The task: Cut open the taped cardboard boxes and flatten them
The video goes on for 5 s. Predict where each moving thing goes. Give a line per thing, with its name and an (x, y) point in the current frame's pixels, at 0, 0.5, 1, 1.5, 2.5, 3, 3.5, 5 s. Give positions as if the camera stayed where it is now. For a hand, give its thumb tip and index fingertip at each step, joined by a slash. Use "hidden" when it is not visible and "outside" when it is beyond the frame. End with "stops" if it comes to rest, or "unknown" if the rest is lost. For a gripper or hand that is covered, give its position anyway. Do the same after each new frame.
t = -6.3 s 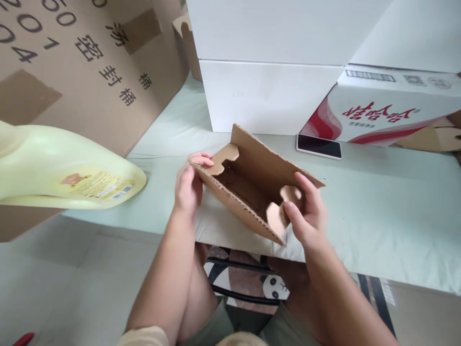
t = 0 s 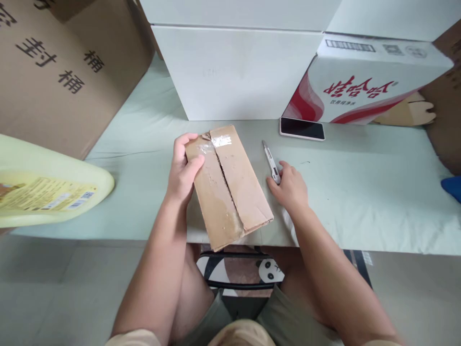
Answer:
small brown cardboard box: (228, 186) (238, 190) (240, 184) (243, 185) (229, 178) (227, 175) (243, 154) (245, 146)
white utility knife: (272, 163) (290, 148) (250, 169) (249, 170) (273, 158) (282, 155) stops
left hand: (204, 158)/(197, 138) (211, 159)/(203, 141) (221, 158)/(210, 142) (218, 158)/(210, 145) (186, 148)/(185, 141) (195, 150)/(195, 152) (179, 145)/(200, 156) (195, 155)/(201, 160)
right hand: (271, 176)/(277, 164) (294, 154)/(290, 148) (258, 179)/(245, 169) (260, 181)/(245, 173) (277, 173)/(268, 169) (272, 180)/(251, 181) (294, 167)/(293, 156) (297, 166)/(282, 166)

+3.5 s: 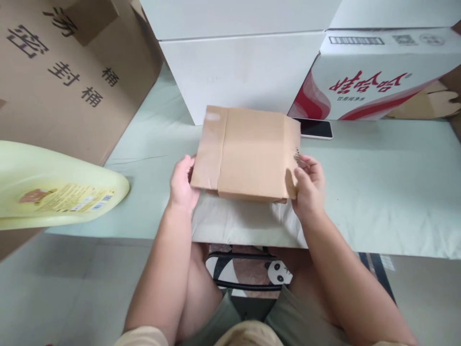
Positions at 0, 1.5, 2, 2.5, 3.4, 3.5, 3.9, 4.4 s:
small brown cardboard box: (247, 156) (249, 149) (246, 172) (234, 171) (228, 134) (225, 146) (425, 74) outside
left hand: (186, 151)/(206, 159) (201, 158)/(207, 163) unknown
right hand: (299, 167)/(298, 156) (302, 166)/(287, 166) (310, 166)/(296, 158) (297, 163)/(292, 176) (285, 175)/(286, 182) (281, 182)/(282, 190) (416, 175)/(418, 185) outside

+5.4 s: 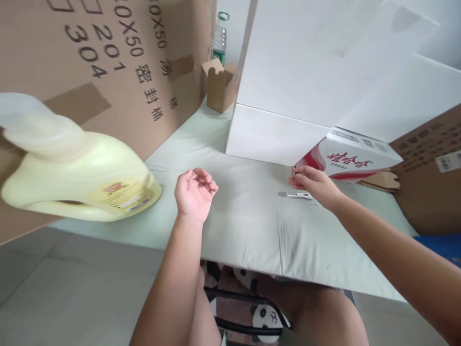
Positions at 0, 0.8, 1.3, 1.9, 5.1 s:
white utility knife: (297, 195) (297, 195) (291, 198) (234, 166) (206, 152)
small brown cardboard box with torn label marks: (220, 86) (220, 86) (220, 86) (220, 86) (283, 209)
left hand: (192, 170)/(201, 177) (192, 172)/(184, 193) (210, 172)/(205, 188) (191, 172)/(185, 188) (218, 175)/(214, 169)
right hand: (292, 176)/(291, 173) (275, 208)/(272, 198) (293, 202)/(287, 196) (235, 176)/(232, 174) (348, 219)/(336, 240)

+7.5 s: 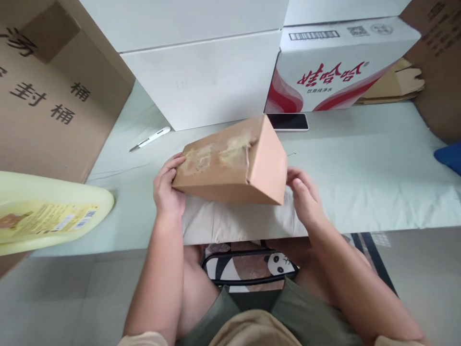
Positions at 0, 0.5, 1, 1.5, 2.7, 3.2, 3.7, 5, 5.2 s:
white utility knife: (151, 139) (151, 139) (151, 139) (151, 139) (151, 139) (158, 142) (168, 145) (288, 214) (266, 212)
small brown cardboard box with torn label marks: (234, 163) (255, 166) (250, 185) (244, 187) (203, 210) (199, 212) (208, 220) (265, 235) (260, 237)
left hand: (174, 170)/(182, 162) (214, 166)/(233, 177) (200, 158)/(197, 151) (213, 165)/(214, 151) (171, 180)/(180, 167) (177, 180)/(188, 164) (186, 187)/(197, 169) (232, 199)/(235, 182) (231, 200)/(233, 180)
right hand: (293, 179)/(281, 174) (285, 208)/(284, 173) (280, 218)/(267, 188) (276, 219)/(261, 195) (189, 137)/(189, 138) unknown

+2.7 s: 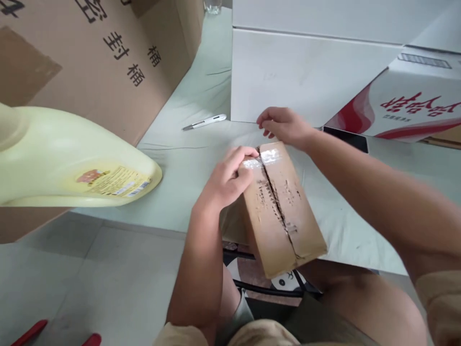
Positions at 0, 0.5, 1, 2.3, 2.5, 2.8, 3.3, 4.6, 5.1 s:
white utility knife: (205, 122) (217, 126) (232, 131) (443, 249) (407, 238) (386, 219) (395, 224) (376, 239) (384, 239)
small brown cardboard box with torn label marks: (279, 210) (281, 211) (284, 222) (352, 255) (352, 256) (348, 251) (345, 254) (339, 230) (338, 230)
left hand: (248, 170)/(258, 159) (256, 172)/(264, 157) (265, 181)/(275, 165) (323, 207)/(317, 189) (321, 208)/(318, 187) (322, 203)/(319, 188) (316, 197)/(309, 191) (313, 196)/(306, 188) (312, 196)/(305, 188)

